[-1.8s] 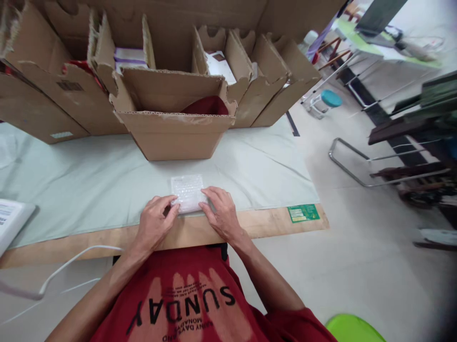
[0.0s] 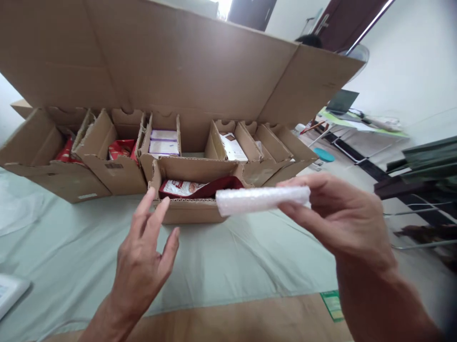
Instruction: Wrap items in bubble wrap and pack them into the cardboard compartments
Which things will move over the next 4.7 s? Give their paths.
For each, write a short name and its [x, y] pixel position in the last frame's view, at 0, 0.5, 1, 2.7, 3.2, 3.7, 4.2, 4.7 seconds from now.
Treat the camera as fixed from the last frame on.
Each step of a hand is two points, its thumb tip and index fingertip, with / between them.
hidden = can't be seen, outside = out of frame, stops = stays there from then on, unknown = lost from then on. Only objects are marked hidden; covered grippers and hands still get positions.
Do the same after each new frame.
folded bubble wrap piece: [263, 199] [205, 190] [200, 199] [230, 273] [223, 263] [221, 247] [218, 215] [195, 181]
cardboard bin with dark red pouch: [196, 193] [200, 203] [198, 204] [223, 246] [219, 237] [222, 229] [222, 204] [208, 174]
left hand: [173, 232]/[171, 201] [162, 225]/[173, 219] [164, 227]/[174, 221] [180, 274]/[170, 256] [183, 237]/[179, 213] [203, 250]/[185, 222] [204, 225]/[196, 205] [195, 207]/[187, 192]
right hand: [277, 200]/[279, 194] [219, 188]/[220, 192] [225, 199]/[224, 205] unknown

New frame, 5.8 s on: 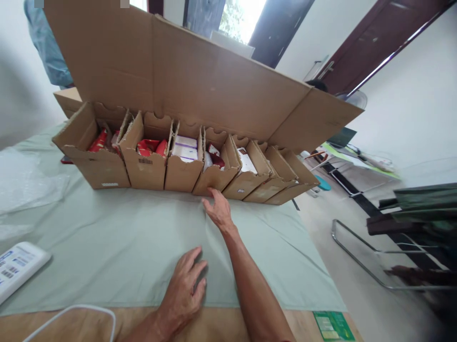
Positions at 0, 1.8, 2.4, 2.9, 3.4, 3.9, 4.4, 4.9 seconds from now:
cardboard bin with dark red pouch: [216, 166] [218, 153] stops
cardboard bin with purple-white boxes: [184, 158] [200, 194] [195, 195] stops
clear bubble wrap sheet: [14, 231] [14, 231] [14, 231] [94, 248] [189, 272] [218, 283] [211, 271] [188, 260]
left hand: [199, 281]/[207, 267] [167, 217]/[146, 194] [167, 282]/[168, 253] [144, 273]/[143, 250] [170, 280]/[157, 252] [191, 278]/[183, 267] [175, 272]/[166, 274] [164, 255]/[150, 273]
right hand: [205, 198]/[205, 190] [218, 230]/[215, 225] [52, 232]/[31, 240] [115, 229]/[129, 232] [206, 274]/[209, 270] [237, 282]/[233, 280] [245, 270]/[237, 268] [208, 266]/[204, 269]

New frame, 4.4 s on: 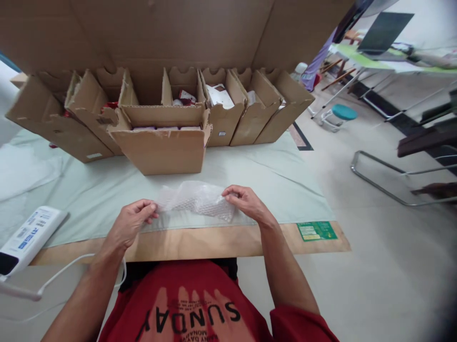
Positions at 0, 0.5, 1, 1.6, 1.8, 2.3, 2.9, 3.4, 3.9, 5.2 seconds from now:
clear bubble wrap sheet: [194, 201] [176, 198] [170, 209] [180, 208] [178, 208] [177, 205] [173, 209] [183, 205] [184, 206] [170, 221]
left hand: [157, 203]/[156, 209] [150, 196]/[142, 209] [139, 226]/[125, 246] [172, 205]/[168, 190] [157, 204]/[150, 190] [159, 210]/[152, 194] [168, 245]/[171, 218] [145, 211]/[147, 213] [145, 208]/[136, 198] [152, 247]/[163, 242]
right hand: [228, 197]/[222, 198] [197, 201]/[194, 204] [191, 170]/[190, 170] [189, 203]/[189, 186] [213, 197]/[216, 183] [220, 202]/[219, 189] [211, 228]/[204, 229] [220, 220]/[221, 202] [220, 202]/[224, 191] [181, 248]/[178, 240]

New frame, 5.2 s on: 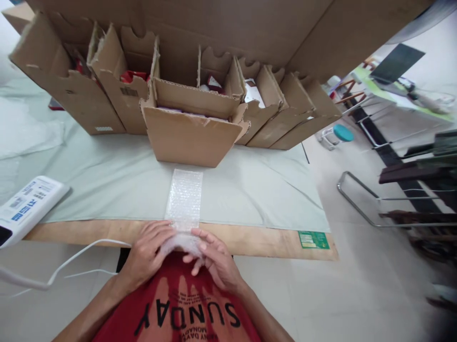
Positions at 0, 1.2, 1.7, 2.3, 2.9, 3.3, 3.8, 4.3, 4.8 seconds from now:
clear bubble wrap sheet: [184, 214] [186, 190] [185, 189] [184, 186] [184, 199] [196, 189] [196, 177] [193, 189] [189, 190]
left hand: [166, 238]/[178, 234] [177, 199]/[179, 191] [173, 200]/[178, 194] [174, 195]/[166, 189] [184, 201]/[179, 194] [199, 197]/[199, 191] [192, 180]/[195, 178] [174, 187]/[183, 183] [172, 207]/[181, 208]
right hand: [200, 244]/[191, 233] [196, 204]/[195, 191] [193, 199]/[185, 191] [195, 190]/[187, 186] [198, 202]/[191, 200] [203, 196]/[198, 194] [200, 182]/[199, 181] [212, 187]/[203, 188] [194, 204]/[197, 188]

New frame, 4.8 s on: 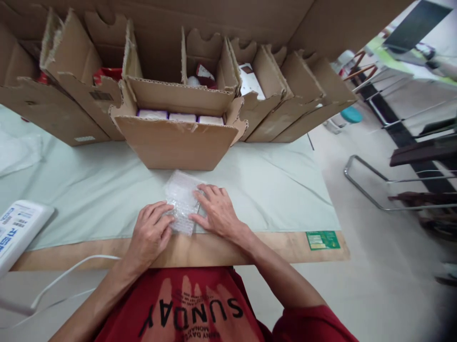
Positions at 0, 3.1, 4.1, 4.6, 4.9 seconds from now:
cardboard bin with purple-white boxes: [180, 128] [137, 136] [144, 159] [154, 131] [163, 92]
clear bubble wrap sheet: [183, 200] [144, 118] [142, 155] [155, 124] [162, 72]
left hand: [166, 221]/[175, 222] [103, 160]/[87, 135] [171, 235]/[133, 209] [185, 197]/[158, 167] [198, 136]/[170, 109]
right hand: [190, 216]/[192, 197] [213, 156]/[219, 120] [185, 118]/[185, 106] [193, 142]/[184, 138] [194, 146]/[188, 139]

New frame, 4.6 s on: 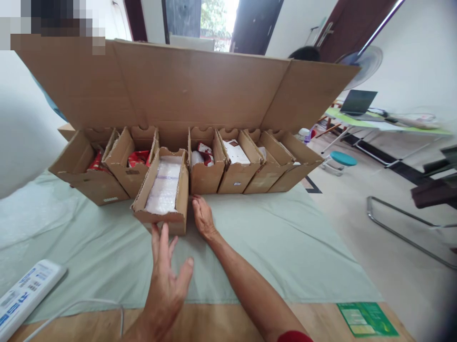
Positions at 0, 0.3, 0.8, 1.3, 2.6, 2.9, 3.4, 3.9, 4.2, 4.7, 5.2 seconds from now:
cardboard bin with purple-white boxes: [164, 192] [172, 164] [170, 151] stops
clear bubble wrap sheet: [164, 186] [173, 152] [173, 146] stops
cardboard bin with bright red packets: [134, 159] [134, 159] [134, 159] [118, 185] [195, 193] stops
clear bubble wrap strip: hidden hidden hidden [8, 214] [8, 214] [8, 214] outside [58, 237] [185, 259] [204, 265] [207, 263]
left hand: [185, 253]/[163, 223] [197, 195]/[177, 175] [175, 249]/[165, 226] [125, 262]/[107, 245] [165, 277]/[166, 248] [166, 277]/[168, 254] [169, 279]/[172, 257] [138, 271]/[139, 253] [122, 266]/[140, 254] [169, 270]/[164, 252] [169, 269]/[169, 261]
right hand: [194, 198]/[187, 195] [195, 201]/[190, 195] [169, 191]/[164, 177] [147, 202]/[144, 203] [176, 243]/[173, 246] [78, 218]/[70, 220] [56, 206]/[56, 208] [141, 225]/[140, 229] [234, 253]/[235, 255] [236, 256]/[232, 249] [238, 253]/[230, 248]

